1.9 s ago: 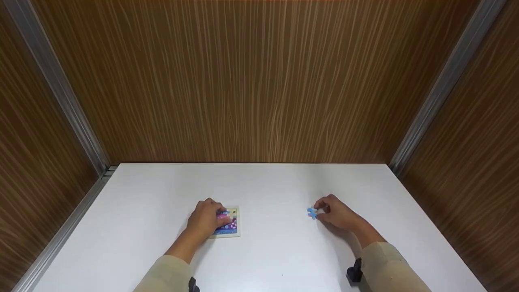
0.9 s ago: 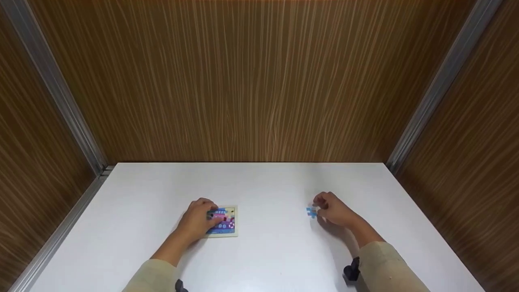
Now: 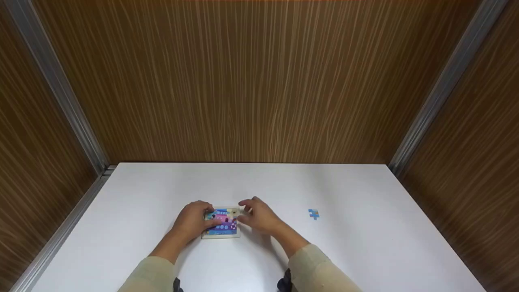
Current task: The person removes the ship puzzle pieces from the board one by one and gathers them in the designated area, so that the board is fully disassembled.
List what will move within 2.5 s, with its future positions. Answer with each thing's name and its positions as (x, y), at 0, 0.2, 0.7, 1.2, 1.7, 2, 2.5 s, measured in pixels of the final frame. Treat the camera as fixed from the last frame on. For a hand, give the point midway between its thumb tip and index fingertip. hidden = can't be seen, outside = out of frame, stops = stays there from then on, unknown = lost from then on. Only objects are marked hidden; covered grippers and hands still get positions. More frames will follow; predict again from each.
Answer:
right hand: (243, 209) (236, 212) (232, 213) (233, 212) (233, 213) (233, 212) (239, 211)

